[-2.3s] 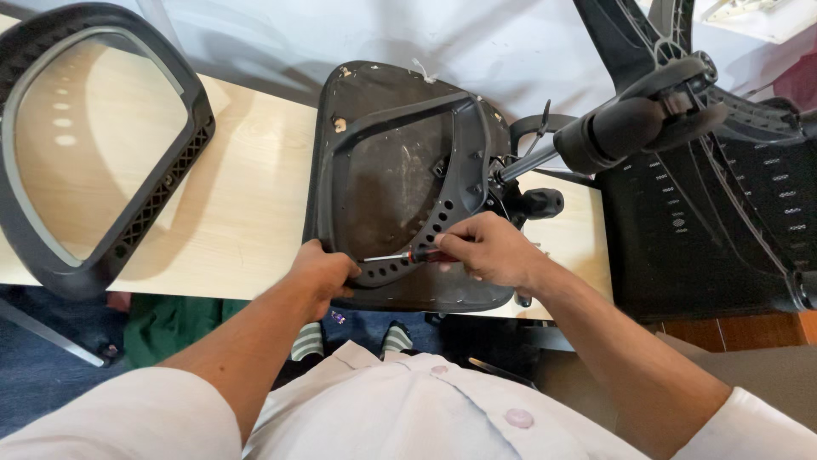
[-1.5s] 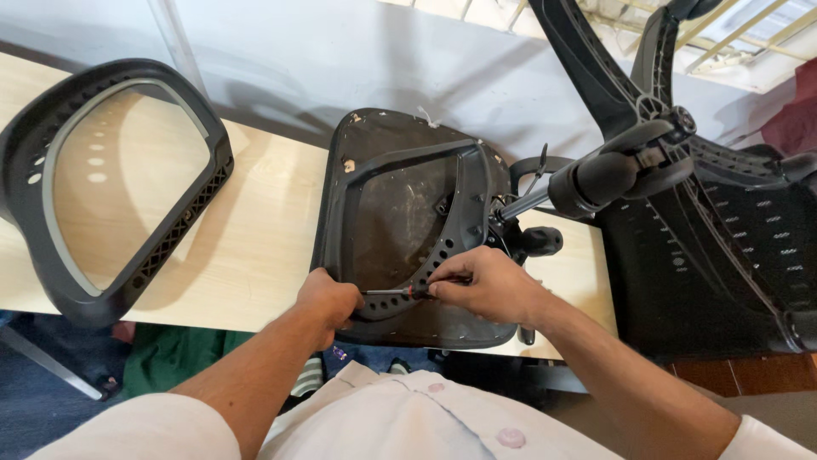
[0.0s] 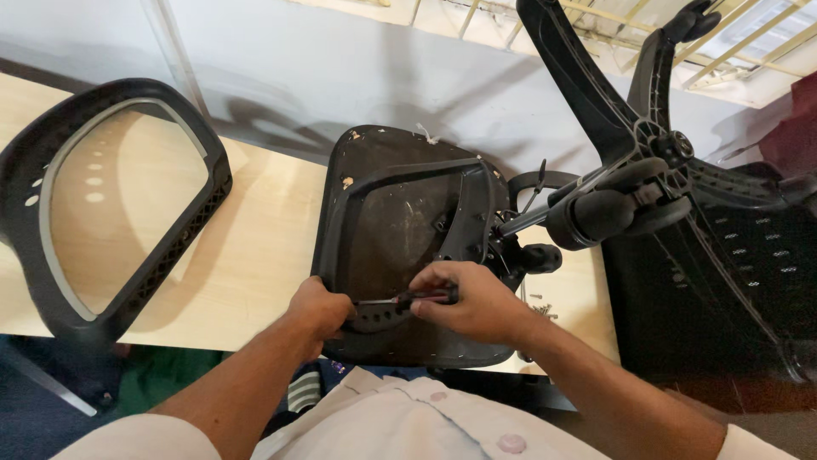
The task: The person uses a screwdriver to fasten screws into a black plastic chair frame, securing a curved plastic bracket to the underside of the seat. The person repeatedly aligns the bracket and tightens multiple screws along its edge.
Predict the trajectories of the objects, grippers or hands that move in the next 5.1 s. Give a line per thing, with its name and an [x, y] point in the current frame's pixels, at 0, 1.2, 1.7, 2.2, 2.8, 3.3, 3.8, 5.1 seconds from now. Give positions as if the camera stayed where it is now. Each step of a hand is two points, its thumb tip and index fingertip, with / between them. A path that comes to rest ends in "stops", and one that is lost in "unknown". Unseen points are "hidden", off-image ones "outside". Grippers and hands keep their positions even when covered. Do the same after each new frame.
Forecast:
right hand: [414, 308]/[414, 291] [431, 285]/[438, 297] [416, 302]/[416, 291] [422, 300]/[413, 291] [426, 290]/[422, 292] [427, 289]/[422, 294] [435, 281]/[428, 302] [435, 289]/[428, 306]

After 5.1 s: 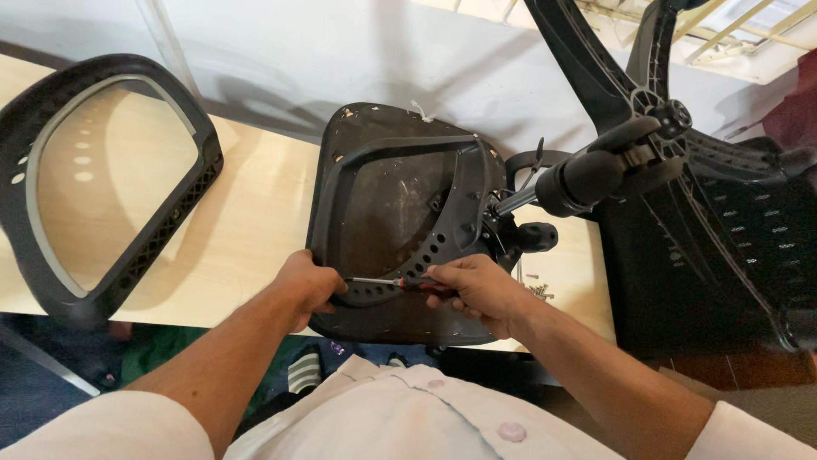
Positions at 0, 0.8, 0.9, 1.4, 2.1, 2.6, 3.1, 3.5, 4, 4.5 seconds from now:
red and black handled screwdriver: [407, 282] [395, 283] [392, 283] [390, 281] [379, 286] [397, 282] [390, 288] [389, 286] [391, 280] [390, 278]
left hand: [342, 285]/[324, 266] [342, 291]/[325, 277] [342, 291]/[324, 277] [341, 291]/[328, 278] [339, 294]/[328, 286] [341, 293]/[322, 283] [339, 296]/[327, 289] stops
right hand: [432, 271]/[426, 288] [404, 288]/[400, 279] [403, 292]/[397, 278] [387, 295]/[388, 267] [393, 306]/[379, 294] [417, 264]/[407, 286] [401, 301]/[391, 279] [394, 283]/[392, 277] [404, 280]/[400, 278] [398, 279]/[396, 259]

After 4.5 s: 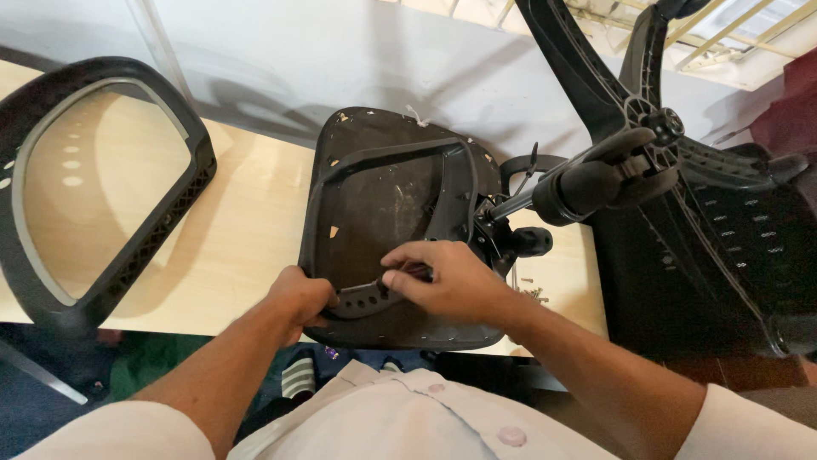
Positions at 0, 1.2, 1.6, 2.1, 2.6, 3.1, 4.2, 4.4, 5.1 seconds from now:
red and black handled screwdriver: [384, 281] [384, 283] [382, 287] [382, 288] [389, 285] [384, 288] [401, 269] [400, 267] [394, 273]
left hand: [333, 296]/[323, 292] [334, 300]/[323, 293] [335, 299]/[323, 292] [336, 296]/[316, 288] [336, 297]/[321, 286] [335, 295]/[316, 288] [343, 307]/[336, 291] stops
right hand: [392, 282]/[390, 262] [381, 294]/[382, 268] [388, 286]/[388, 276] [390, 289]/[386, 275] [401, 279]/[401, 294] [399, 284]/[400, 285] [416, 263]/[443, 230] [413, 263]/[422, 233] [408, 269]/[411, 235]

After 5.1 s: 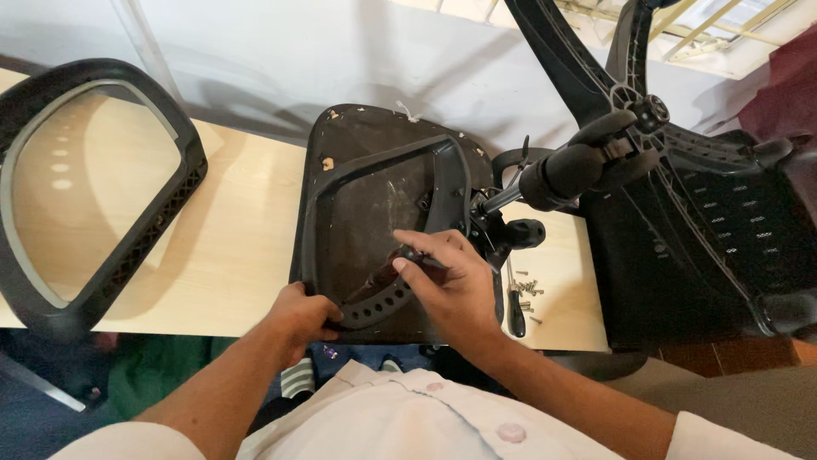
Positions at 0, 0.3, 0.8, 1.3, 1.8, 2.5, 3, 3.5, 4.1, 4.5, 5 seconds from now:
right hand: [401, 267]/[403, 233] [407, 262]/[405, 227] [410, 262]/[409, 227] [411, 265]/[415, 230] [408, 273]/[414, 237] [415, 275]/[416, 241] [412, 273]/[415, 246] [406, 273]/[407, 251] [406, 273]/[406, 245] stops

